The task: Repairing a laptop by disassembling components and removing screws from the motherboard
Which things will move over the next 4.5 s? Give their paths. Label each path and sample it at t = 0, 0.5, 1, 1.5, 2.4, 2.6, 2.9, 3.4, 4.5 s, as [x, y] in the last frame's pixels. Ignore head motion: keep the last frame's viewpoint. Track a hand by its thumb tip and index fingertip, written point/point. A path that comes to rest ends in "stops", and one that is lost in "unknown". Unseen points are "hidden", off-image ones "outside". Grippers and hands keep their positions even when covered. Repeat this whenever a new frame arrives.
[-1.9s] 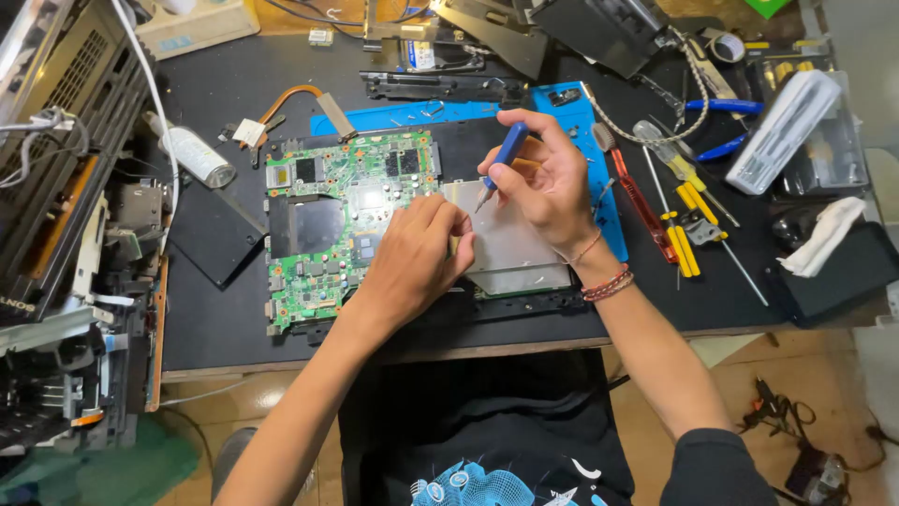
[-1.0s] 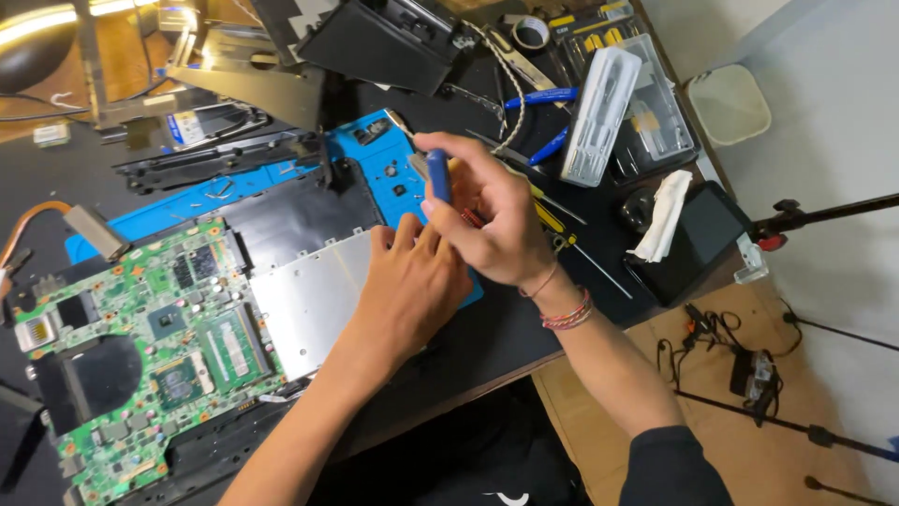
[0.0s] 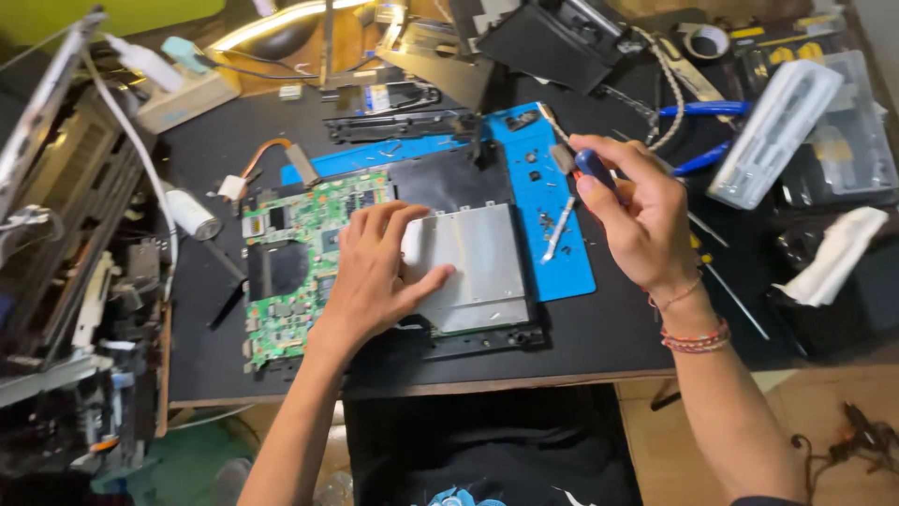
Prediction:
blue-handled screwdriver: [596, 170] [556, 193] [543, 213] [475, 239] [405, 195] [401, 196] [394, 206] [393, 213] [396, 216]
left hand: [448, 269]/[425, 213] [432, 314]/[412, 224] [429, 319]/[404, 234] [356, 313]/[340, 262] [293, 303]/[282, 286] [290, 304]/[281, 288] [293, 309]/[279, 275] [255, 295]/[214, 249] [249, 305]/[248, 257]
right hand: [584, 178]/[578, 144] [544, 198]/[536, 167] [527, 216]/[518, 186] [468, 244]/[449, 223] [402, 199]/[385, 185] [404, 203]/[383, 185] [396, 208]/[379, 193] [394, 216]/[379, 204] [398, 215]/[386, 205]

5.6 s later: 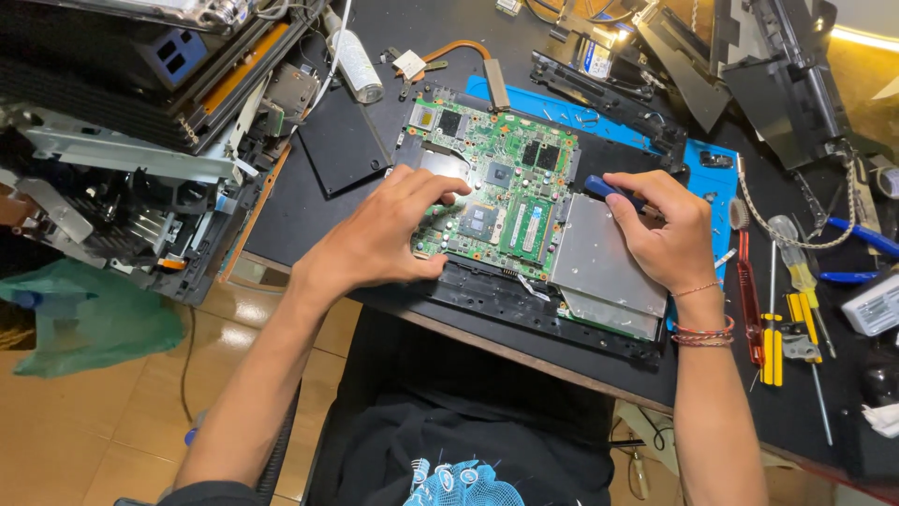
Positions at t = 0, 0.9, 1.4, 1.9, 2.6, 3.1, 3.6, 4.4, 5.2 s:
blue-handled screwdriver: [610, 193] [638, 187] [644, 186] [654, 174] [734, 183] [746, 177] [759, 183] [809, 171] [810, 167]
laptop base with green motherboard: [535, 221] [535, 221] [535, 221] [545, 222] [560, 193] [566, 177] [573, 170] [536, 213] [515, 205]
left hand: [435, 263]/[468, 189] [462, 282]/[471, 199] [507, 324]/[551, 264] [523, 329]/[526, 311] [576, 283]/[538, 283] [591, 250]/[555, 253] [602, 245]/[553, 245] [549, 315]/[508, 329] [567, 197]/[571, 158]
right hand: [610, 190]/[604, 176] [640, 183]/[632, 167] [648, 187]/[642, 167] [662, 183]/[655, 164] [749, 182]/[742, 151] [765, 183]/[755, 154] [784, 176]/[759, 159] [832, 170]/[822, 143] [830, 164]/[819, 144]

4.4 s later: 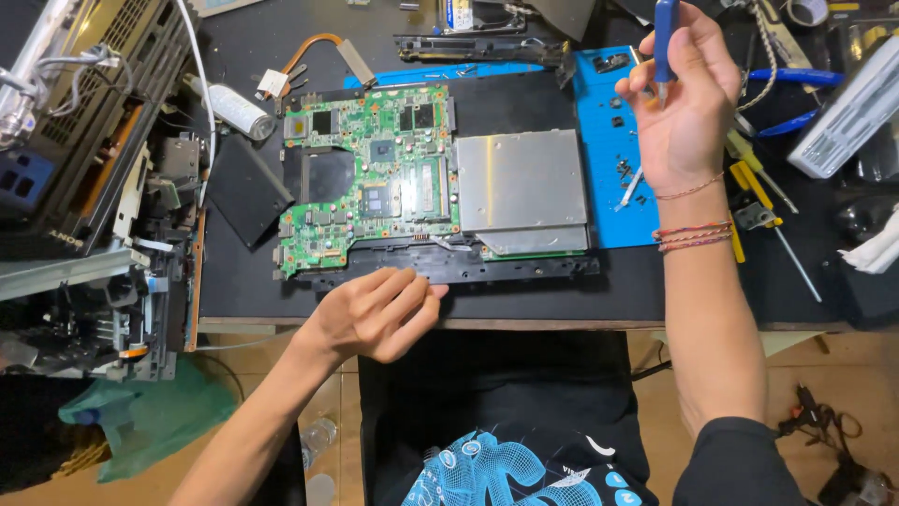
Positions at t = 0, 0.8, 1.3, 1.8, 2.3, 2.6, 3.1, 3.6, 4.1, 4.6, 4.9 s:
blue-handled screwdriver: [663, 45] [669, 39] [690, 31] [696, 26] [672, 28] [627, 42] outside outside outside outside outside
long black plastic hinge cover: [482, 51] [482, 51] [482, 51] [482, 51] [482, 51] [482, 51] [482, 51] [486, 21] [473, 10] [455, 12] [449, 13]
left hand: [442, 284]/[411, 310] [440, 164]/[424, 126] [451, 160]/[435, 119] [457, 149]/[445, 109] [467, 139]/[454, 101] [465, 142]/[447, 101] [428, 66]/[430, 51] [416, 50]/outside [409, 41]/outside [413, 58]/[436, 0] [408, 47]/[431, 4]
right hand: [679, 36]/[665, 12] [685, 29]/[669, 12] [699, 23]/[676, 16] [706, 5]/[680, 9] [689, 8]/[670, 11] [643, 30]/[634, 26] outside outside outside outside outside

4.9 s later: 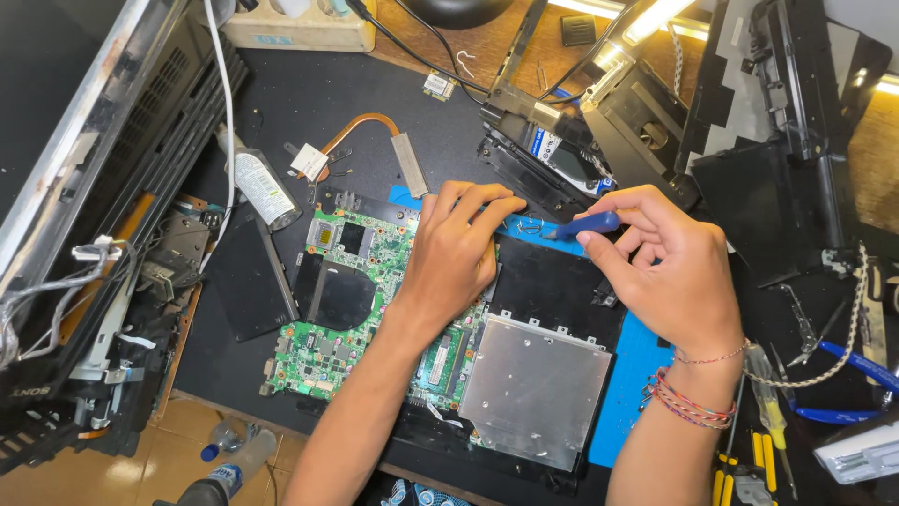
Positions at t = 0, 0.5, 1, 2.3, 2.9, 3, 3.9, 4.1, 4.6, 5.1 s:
blue-handled screwdriver: [582, 226] [597, 230] [606, 223] [608, 229] [553, 260] [522, 263] [271, 412] [282, 423] [321, 444] [351, 406]
left hand: [477, 233]/[521, 206] [540, 248]/[542, 237] [536, 246]/[528, 243] [544, 260]/[531, 235] [387, 289]/[393, 282] [370, 333]/[373, 319] [164, 486]/[168, 436] [168, 496]/[186, 443] [162, 490]/[183, 457] outside
right hand: [581, 236]/[593, 220] [598, 237]/[610, 217] [609, 228]/[626, 209] [617, 237]/[626, 217] [561, 263]/[568, 233] [530, 269]/[537, 239] [273, 419]/[284, 403] [285, 430]/[293, 414] [326, 455]/[342, 439] [354, 414]/[373, 395]

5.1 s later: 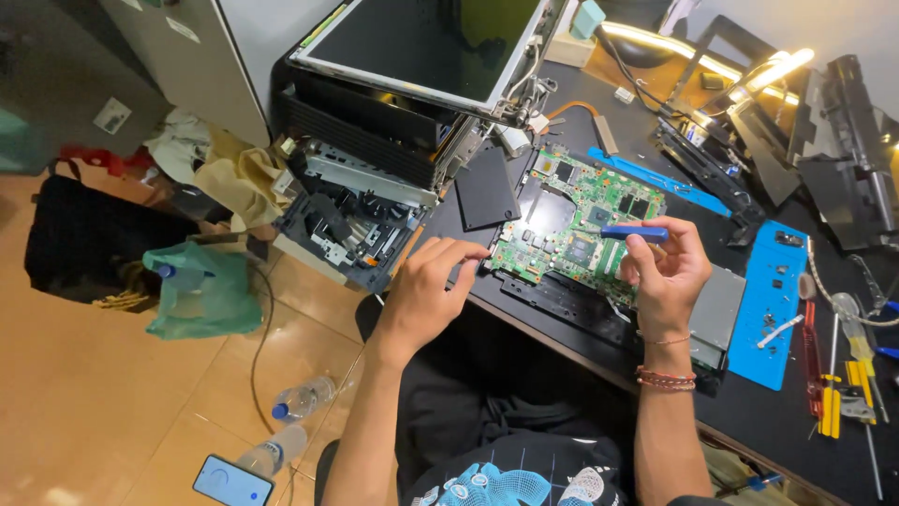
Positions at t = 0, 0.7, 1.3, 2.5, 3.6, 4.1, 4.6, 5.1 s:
blue-handled screwdriver: [627, 233] [611, 232] [676, 252] [745, 244] [713, 226] [710, 214] [707, 228] [719, 220]
left hand: [472, 262]/[487, 259] [463, 334]/[467, 323] [491, 304]/[506, 300] [635, 230]/[665, 225] [585, 235]/[603, 223] [591, 233]/[602, 222] [601, 226]/[601, 216] [601, 229]/[604, 214]
right hand: [633, 235]/[648, 223] [619, 233]/[631, 222] [685, 255]/[698, 243] [748, 248]/[765, 241] [717, 226]/[731, 217] [709, 216]/[722, 199] [704, 237]/[713, 223] [723, 229]/[732, 217]

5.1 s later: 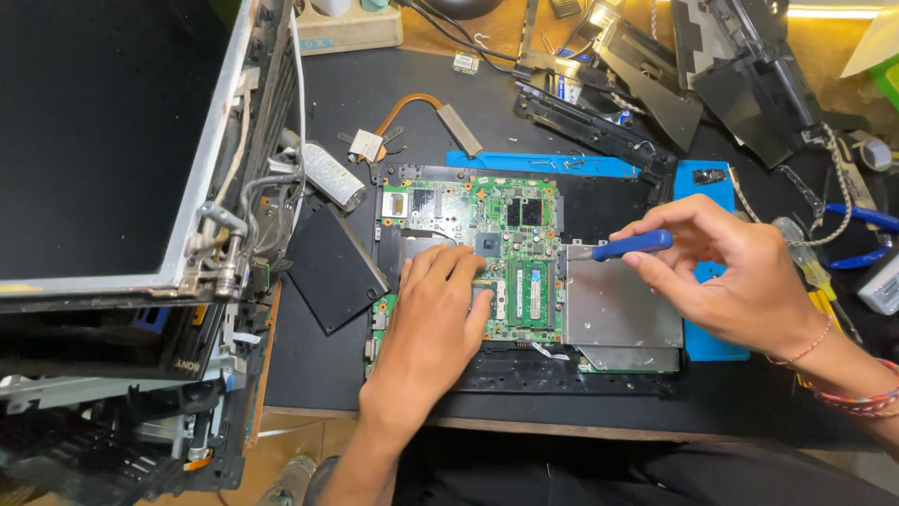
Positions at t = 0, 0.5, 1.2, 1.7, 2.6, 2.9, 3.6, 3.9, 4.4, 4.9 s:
blue-handled screwdriver: [625, 247] [615, 228] [582, 220] [585, 221] [592, 226] [588, 223] [589, 228] [589, 229] [590, 232] [585, 252]
left hand: [486, 295]/[484, 269] [489, 279]/[486, 257] [493, 287]/[486, 255] [494, 289]/[486, 255] [497, 291]/[490, 258] [497, 290]/[491, 258] [498, 290]/[492, 257] [498, 292]/[490, 257] [502, 273]/[502, 241] [533, 277]/[524, 270]
right hand: [634, 261]/[641, 240] [615, 248]/[620, 220] [584, 236]/[593, 210] [588, 238]/[593, 214] [575, 235]/[618, 231] [584, 226]/[597, 215] [590, 231]/[594, 216] [591, 231]/[592, 214] [589, 240]/[594, 223] [588, 254]/[579, 245]

